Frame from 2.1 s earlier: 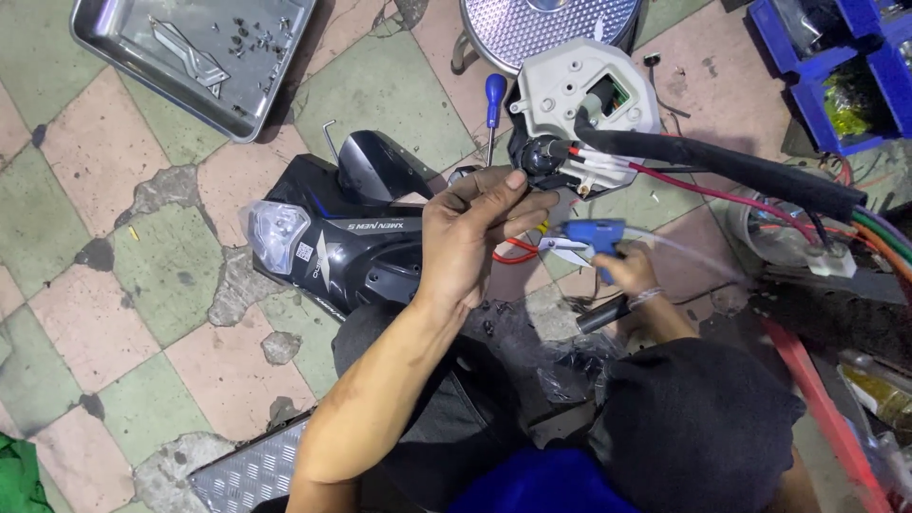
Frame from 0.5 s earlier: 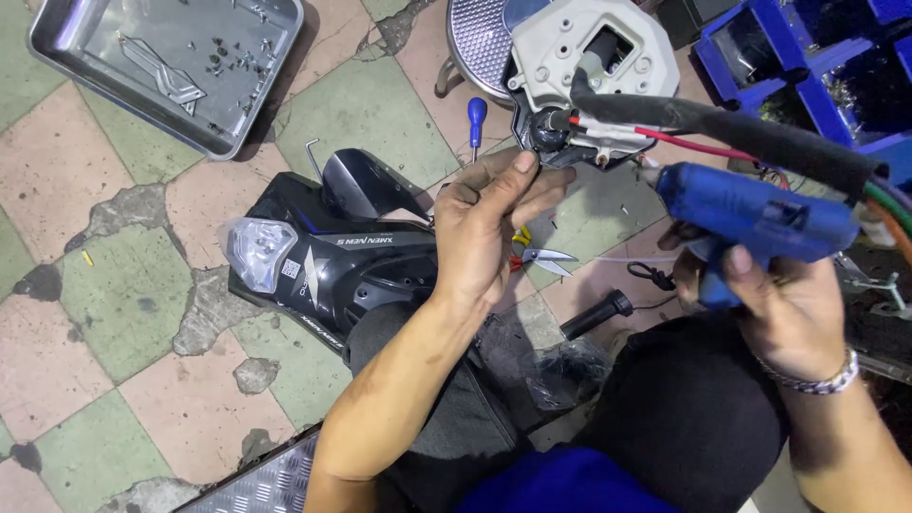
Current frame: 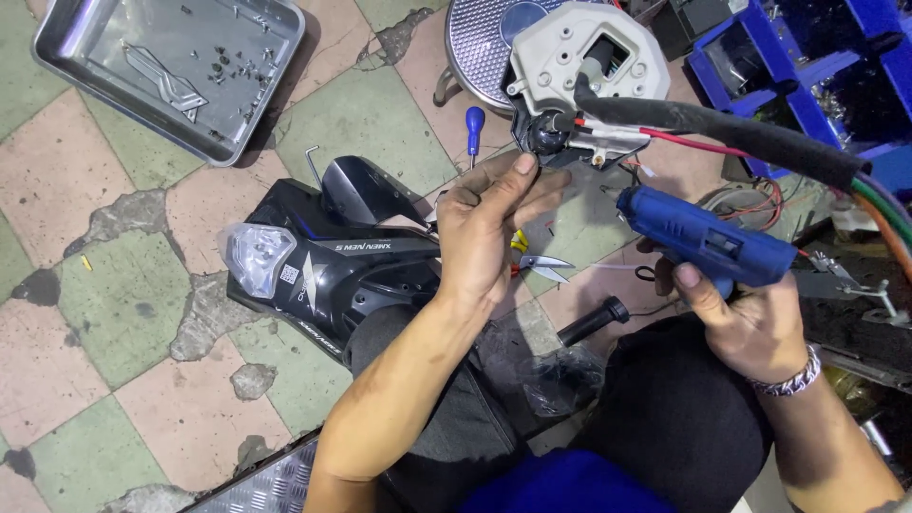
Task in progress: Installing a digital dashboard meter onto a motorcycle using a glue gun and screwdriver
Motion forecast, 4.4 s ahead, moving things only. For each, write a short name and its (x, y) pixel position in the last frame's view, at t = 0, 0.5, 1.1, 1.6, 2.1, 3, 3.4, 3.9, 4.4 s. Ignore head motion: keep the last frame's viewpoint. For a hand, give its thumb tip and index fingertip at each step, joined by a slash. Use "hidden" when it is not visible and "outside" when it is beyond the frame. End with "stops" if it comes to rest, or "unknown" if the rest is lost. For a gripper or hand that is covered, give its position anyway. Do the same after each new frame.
digital dashboard meter with wiring harness: (586, 86) (592, 87) (591, 86) (589, 87) (584, 95) (644, 121) (658, 128) stops
blue hot glue gun: (703, 242) (702, 248) (695, 240) (611, 211) (581, 249) stops
left hand: (530, 164)/(537, 159) (538, 166)/(537, 160) (538, 172)/(530, 156) (537, 173)/(528, 157) (533, 182)/(524, 162) (564, 204)/(552, 172) (574, 211)/(567, 179) (570, 217)/(562, 186) (572, 219)/(557, 184)
right hand: (682, 265)/(682, 242) (675, 267)/(665, 274) (673, 260)/(676, 252) (597, 214)/(604, 223) (598, 223)/(617, 210) (687, 195)/(725, 67) (703, 203)/(732, 73) (711, 211)/(733, 74) (721, 208)/(736, 76)

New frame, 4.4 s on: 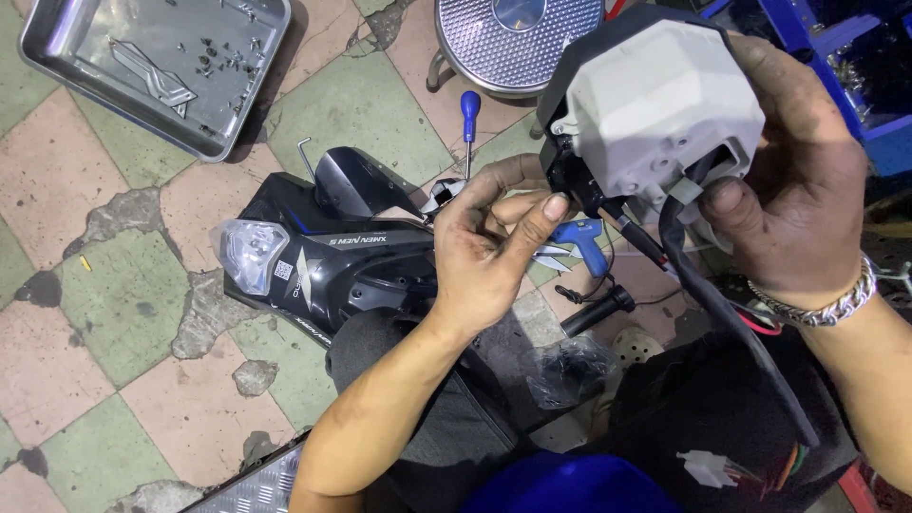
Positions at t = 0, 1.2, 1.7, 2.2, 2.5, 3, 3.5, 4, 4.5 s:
right hand: (721, 194)/(737, 47) (703, 174)/(720, 44) (695, 175)/(714, 47) (699, 173)/(716, 44) (702, 178)/(718, 44) (710, 177)/(726, 48) (715, 172)/(716, 70) (704, 164)/(704, 77) (695, 166)/(702, 71)

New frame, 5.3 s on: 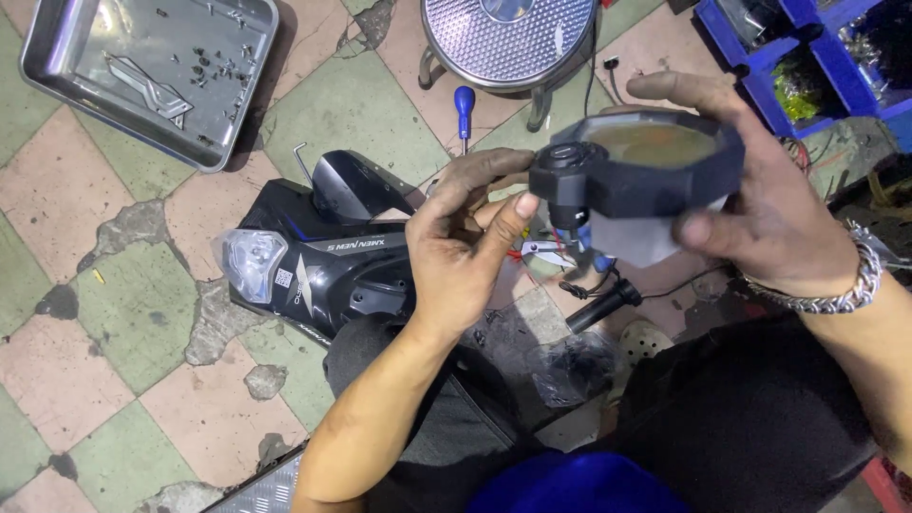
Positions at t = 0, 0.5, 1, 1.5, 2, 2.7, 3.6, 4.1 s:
digital dashboard meter with wiring harness: (637, 178) (619, 190) (632, 223) (627, 213) (622, 199) (608, 215) (598, 219) (596, 218)
left hand: (531, 204)/(519, 165) (504, 203)/(512, 159) (520, 279)/(532, 196) (546, 263)/(529, 197) (540, 249)/(524, 197) (547, 252)/(514, 197) (539, 250)/(504, 209) (571, 259)/(546, 221)
right hand: (688, 230)/(648, 92) (614, 302)/(666, 99) (643, 342)/(674, 140) (637, 340)/(678, 125) (636, 317)/(661, 105) (634, 334)/(634, 123) (625, 336)/(630, 132) (597, 306)/(588, 130)

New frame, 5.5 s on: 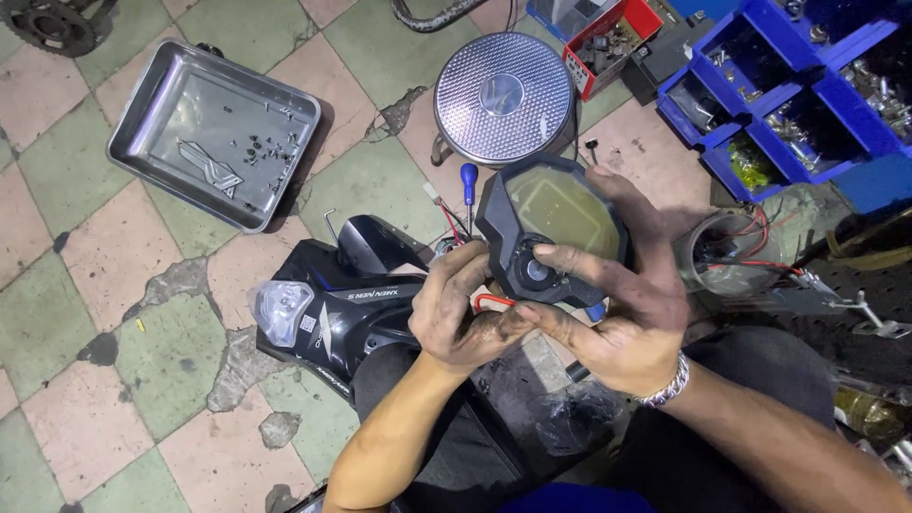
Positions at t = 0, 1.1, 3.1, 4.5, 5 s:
digital dashboard meter with wiring harness: (551, 232) (558, 236) (570, 227) (392, 209) (450, 205)
blue-handled screwdriver: (469, 197) (469, 197) hidden (577, 219) (556, 267)
left hand: (537, 313)/(487, 260) (557, 305)/(513, 253) (505, 220)/(519, 202) (334, 223)/(383, 203) (396, 185)/(437, 161)
right hand: (524, 305)/(544, 249) (546, 301)/(578, 173) (628, 178)/(567, 182) (570, 223)/(569, 216) (628, 293)/(630, 286)

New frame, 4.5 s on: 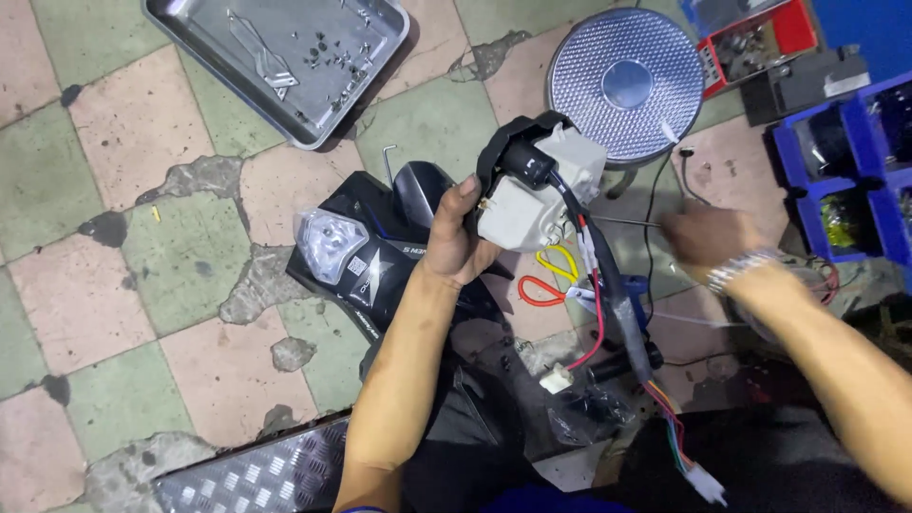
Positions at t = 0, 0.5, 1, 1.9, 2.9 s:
digital dashboard meter with wiring harness: (539, 182) (608, 198) (880, 284) (745, 318) (499, 242)
blue-handled screwdriver: (658, 224) (618, 265) (582, 301) stops
left hand: (470, 180)/(527, 171) (569, 162)/(609, 143) (849, 218)/(907, 235) (685, 296)/(708, 299) (452, 234)/(461, 216)
right hand: (654, 226)/(652, 218) (669, 305)/(672, 298) outside outside (647, 320)/(651, 300)

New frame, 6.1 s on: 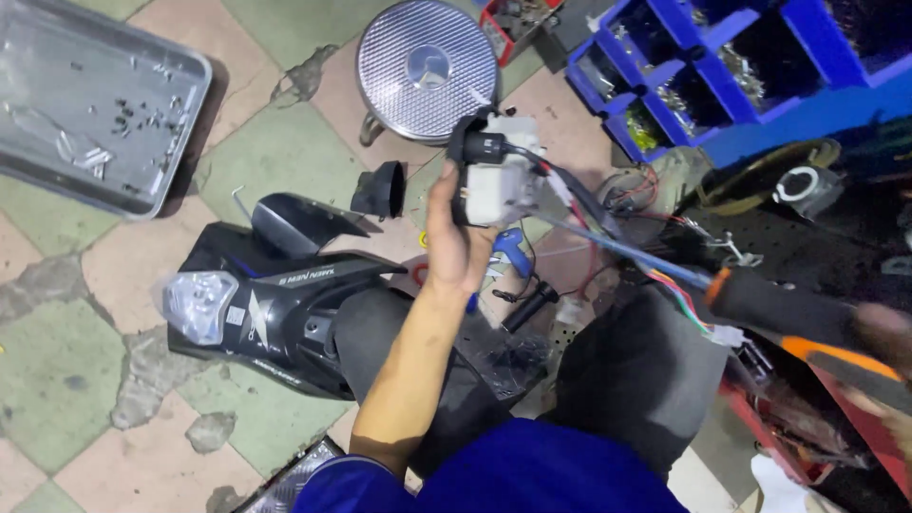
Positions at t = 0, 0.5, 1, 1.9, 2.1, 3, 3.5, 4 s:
digital dashboard meter with wiring harness: (494, 168) (490, 181) (500, 184) (512, 195) (510, 192) (508, 200) (506, 198) (474, 208)
large black and orange screwdriver: hidden hidden (699, 253) (660, 258) (666, 258) (649, 273) (637, 269) (609, 272)
left hand: (450, 158)/(484, 155) (444, 187)/(472, 174) (447, 194)/(481, 176) (459, 204)/(484, 189) (454, 203)/(481, 190) (453, 203)/(500, 159) (449, 207)/(475, 194) (472, 262)/(441, 160)

